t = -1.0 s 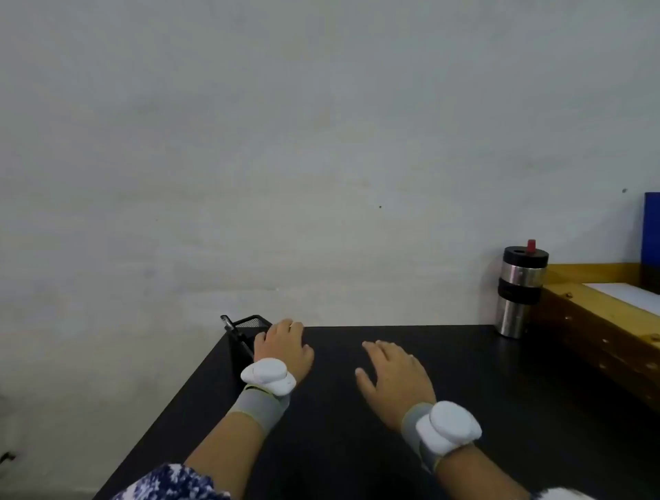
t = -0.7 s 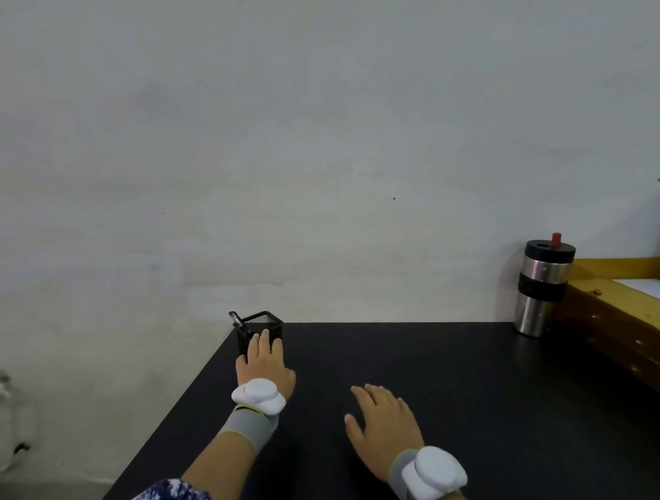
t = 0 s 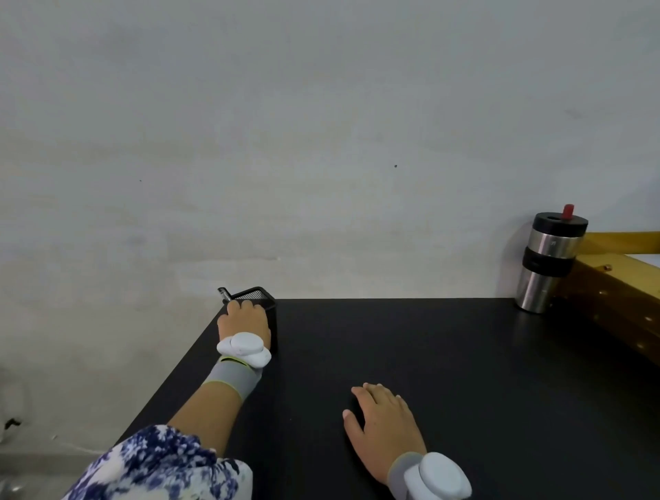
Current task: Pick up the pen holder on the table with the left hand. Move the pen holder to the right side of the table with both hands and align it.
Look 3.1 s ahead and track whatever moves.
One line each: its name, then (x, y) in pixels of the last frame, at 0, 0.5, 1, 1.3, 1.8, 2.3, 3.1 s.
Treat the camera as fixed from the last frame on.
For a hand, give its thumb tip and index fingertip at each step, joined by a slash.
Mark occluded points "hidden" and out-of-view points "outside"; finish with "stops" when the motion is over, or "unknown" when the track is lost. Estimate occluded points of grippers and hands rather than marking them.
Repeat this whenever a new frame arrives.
black mesh pen holder with pen: (254, 320) (264, 326) (325, 348) (365, 364) (383, 366) (399, 359) (471, 295)
left hand: (262, 320)/(255, 311) (263, 325)/(268, 317) (321, 350)/(324, 341) (362, 373)/(368, 359) (375, 370)/(383, 355) (343, 369)/(346, 356) (403, 329)/(399, 320)
right hand: (345, 408)/(351, 380) (346, 406)/(353, 382) (342, 409)/(372, 360) (343, 403)/(394, 355) (358, 392)/(385, 368) (376, 386)/(404, 360) (451, 313)/(481, 298)

